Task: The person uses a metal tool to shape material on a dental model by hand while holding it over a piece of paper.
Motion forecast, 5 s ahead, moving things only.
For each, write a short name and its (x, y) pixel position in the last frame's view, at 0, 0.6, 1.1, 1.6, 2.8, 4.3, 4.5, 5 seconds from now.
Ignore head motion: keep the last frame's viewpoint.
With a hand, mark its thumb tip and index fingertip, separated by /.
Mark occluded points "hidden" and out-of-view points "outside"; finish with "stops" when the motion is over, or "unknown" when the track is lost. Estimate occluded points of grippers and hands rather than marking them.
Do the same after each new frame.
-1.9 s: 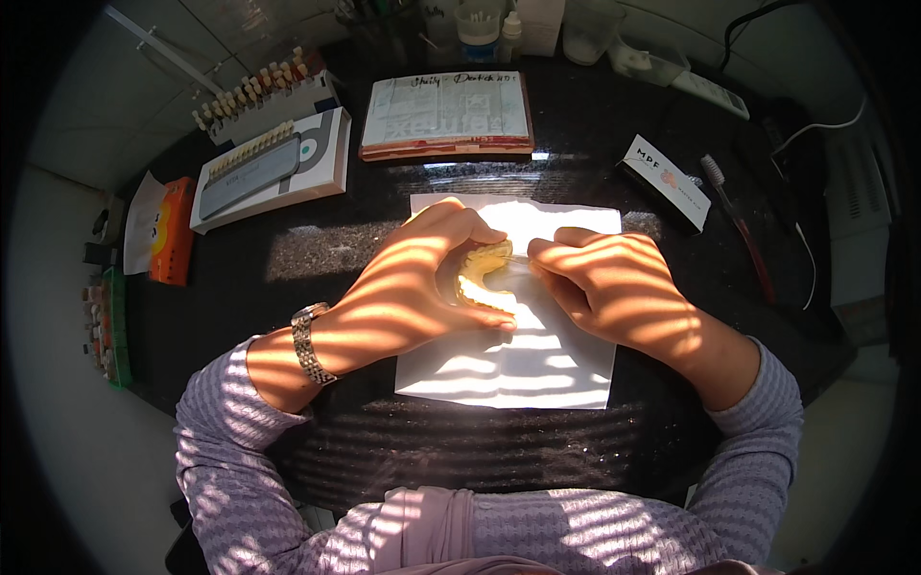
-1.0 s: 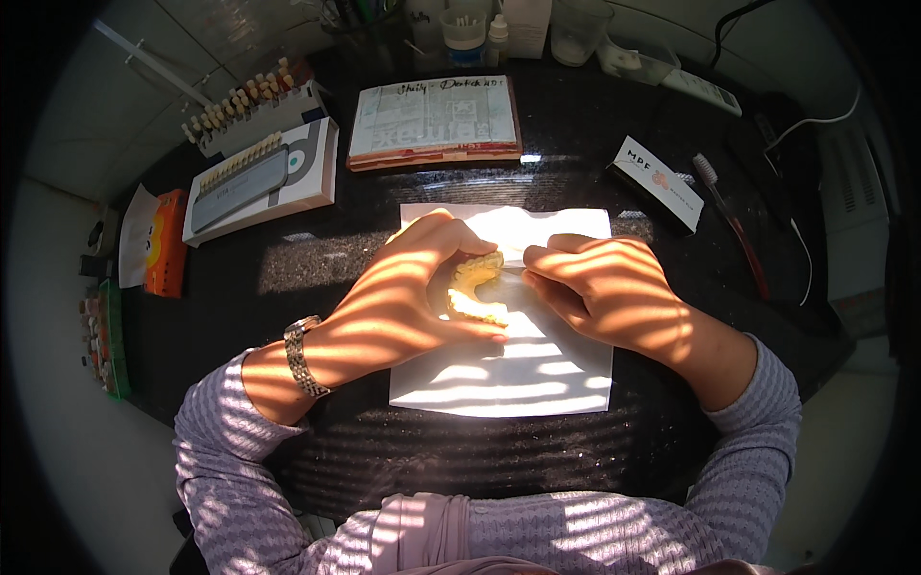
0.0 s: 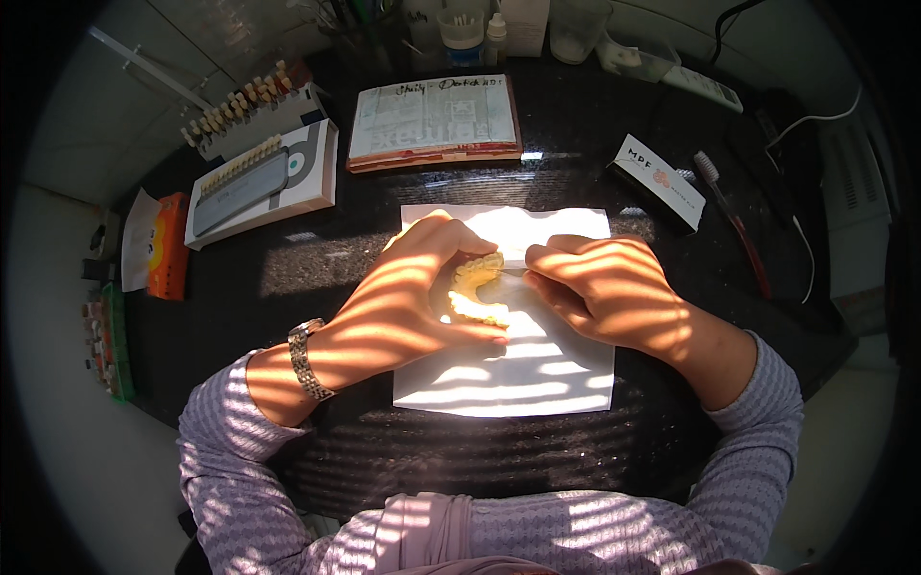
yellow dental model: (466, 287) (468, 284) (467, 271) (470, 285) (501, 409) (466, 298) stops
metal scalpel: (522, 267) (552, 259) (547, 244) (553, 243) (563, 245) (536, 276) stops
left hand: (498, 341)/(483, 254) (500, 341)/(485, 250) (496, 328)/(474, 235) (481, 329)/(484, 249) (492, 449)/(520, 381) (489, 353)/(478, 261) (485, 353)/(475, 262) (492, 353)/(471, 266)
right hand: (537, 285)/(534, 266) (545, 274)/(546, 252) (554, 253)/(553, 238) (553, 254)/(556, 240) (558, 259)/(562, 242) (554, 297)/(544, 273) (554, 302)/(545, 275) (547, 300)/(544, 280)

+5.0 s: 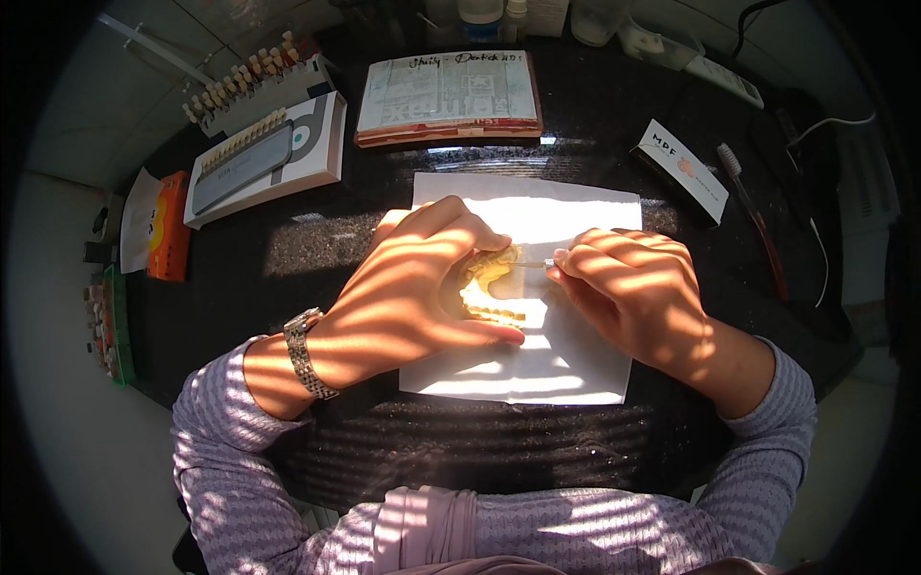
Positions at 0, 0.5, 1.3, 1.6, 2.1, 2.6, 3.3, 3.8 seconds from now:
metal scalpel: (553, 263) (557, 266) (567, 260) (568, 262) (564, 270) (565, 263) (573, 273) (561, 265)
left hand: (505, 344)/(485, 250) (501, 345)/(490, 243) (505, 346)/(520, 245) stops
right hand: (565, 289)/(563, 267) (562, 278)/(569, 264) (579, 278)/(580, 254) (588, 289)/(580, 258) (572, 284)/(575, 268) (576, 277)/(579, 257) (567, 281)/(574, 266) (581, 297)/(575, 265)

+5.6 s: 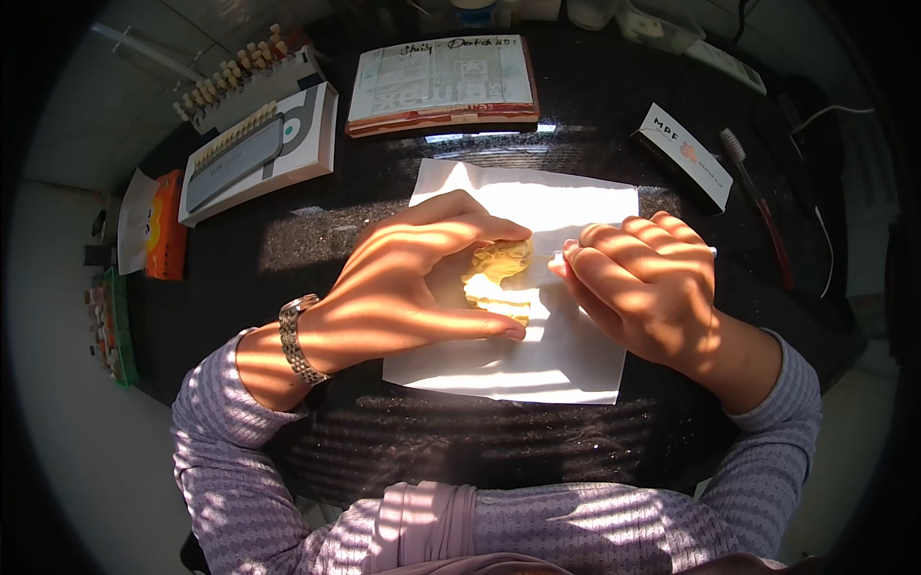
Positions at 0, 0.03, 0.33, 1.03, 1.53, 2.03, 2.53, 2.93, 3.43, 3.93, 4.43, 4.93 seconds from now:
metal scalpel: (558, 257) (559, 257) (560, 260) (559, 258) (565, 254) (567, 251) (563, 258) (563, 253) (564, 254) (560, 248) (581, 259) (562, 256)
right hand: (575, 283)/(571, 256) (578, 287)/(570, 259) (568, 274)/(571, 257) (573, 277)/(573, 256) (573, 271)/(575, 249) (577, 279)/(575, 252) (581, 296)/(572, 254) (574, 281)/(571, 256) (565, 265)/(577, 252) (561, 259)/(579, 253) (559, 274)/(567, 251) (568, 263)/(585, 260)

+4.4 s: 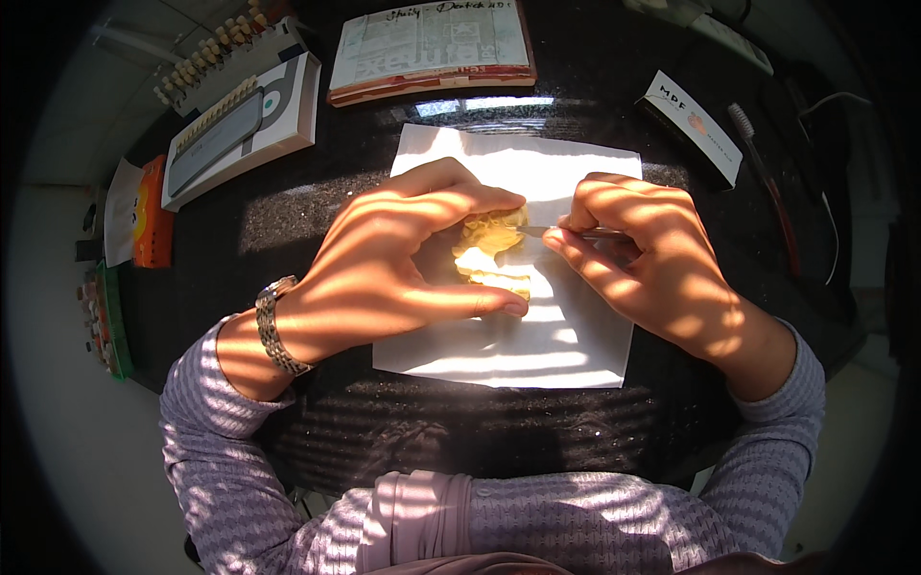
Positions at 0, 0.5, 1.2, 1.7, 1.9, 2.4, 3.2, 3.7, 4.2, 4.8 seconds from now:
metal scalpel: (583, 233) (562, 229) (577, 238) (572, 232) (572, 237) (582, 244) (575, 241) (587, 241) (571, 238) (624, 187)
white sheet of paper: (520, 259) (520, 259) (526, 259) (528, 258) (528, 258) (528, 258) (528, 258) (528, 258) (528, 258) (546, 254)
left hand: (494, 315)/(513, 202) (499, 317)/(517, 208) (505, 315)/(519, 209) (509, 318)/(520, 207) (510, 319)/(522, 207) (509, 319)/(522, 210) (515, 317)/(524, 210) (512, 321)/(529, 209) (509, 318)/(526, 208) (508, 325)/(521, 200)
right hand: (559, 249)/(568, 224) (569, 237)/(587, 234) (567, 249)/(573, 223) (590, 242)/(591, 231) (589, 263)/(581, 235) (577, 251)/(580, 227) (596, 291)/(585, 239) (579, 249)/(590, 233) (580, 241)/(590, 237) (658, 179)/(600, 119)

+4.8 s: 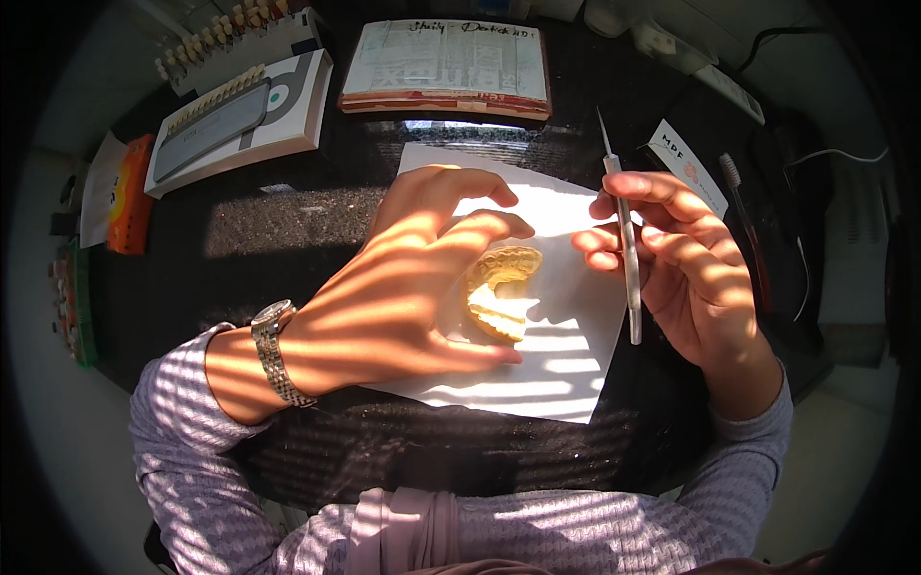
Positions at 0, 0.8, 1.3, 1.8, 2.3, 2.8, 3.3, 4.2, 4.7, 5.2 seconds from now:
yellow dental model: (492, 290) (504, 274) (504, 298) (490, 301) (490, 302) (478, 328) (478, 318) stops
metal scalpel: (625, 230) (695, 207) (669, 221) (653, 268) (634, 299) (630, 334) (628, 347) (629, 333) stops
white sheet of paper: (540, 285) (533, 274) (541, 274) (527, 271) (522, 273) (517, 221) (517, 221) (510, 229) stops
left hand: (499, 350)/(525, 232) (487, 329)/(536, 208) (460, 366)/(554, 213) (504, 351)/(554, 234) (495, 333)/(560, 214) (500, 333)/(571, 238) (507, 330)/(557, 249) (501, 331)/(543, 266) (504, 323)/(539, 262) (504, 328)/(536, 262)
right hand: (657, 227)/(611, 164) (706, 211)/(659, 191) (666, 206)/(653, 198) (610, 292)/(621, 263) (548, 331)/(549, 306) (542, 340)/(541, 321) stops

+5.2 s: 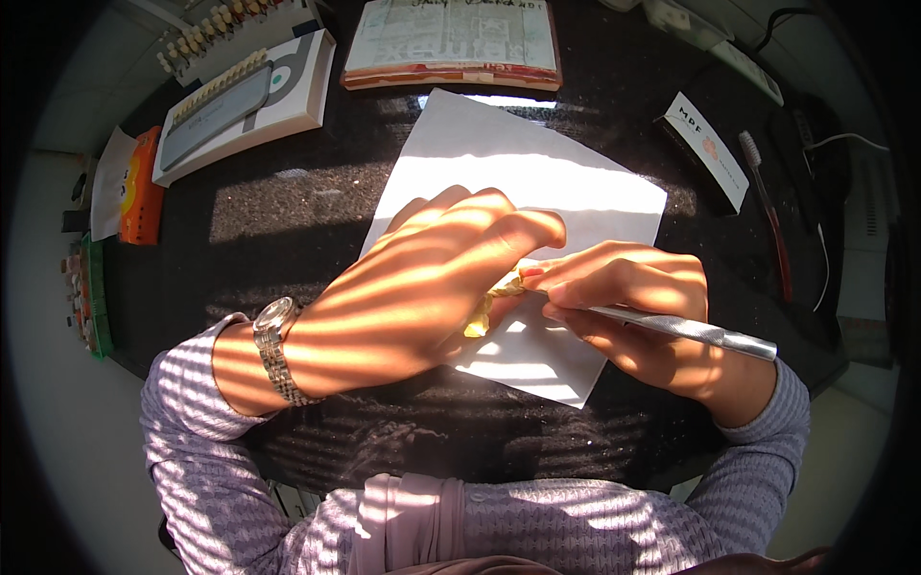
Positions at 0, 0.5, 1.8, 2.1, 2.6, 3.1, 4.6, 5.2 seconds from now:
yellow dental model: (491, 298) (491, 285) (492, 288) (494, 292) (492, 294) (493, 297) (488, 323) (492, 328)
metal scalpel: (649, 321) (642, 330) (648, 281) (649, 284) (648, 301) (650, 306) (651, 328) (656, 328)
white sheet of paper: (524, 201) (542, 244) (546, 238) (553, 238) (552, 237) (556, 237) (530, 218) (531, 221)
left hand: (516, 307)/(549, 238) (494, 304)/(529, 222) (489, 300)/(526, 248) (498, 302)/(531, 253) (496, 306)/(532, 251) (496, 308)/(535, 254) (490, 310)/(543, 250) (485, 315)/(538, 258)
right hand: (556, 319)/(554, 301) (548, 328)/(541, 298) (544, 298)/(553, 287) (549, 297)/(556, 288) (554, 311)/(554, 292) (558, 316)/(557, 297) (545, 326)/(546, 300) (553, 325)/(544, 301)

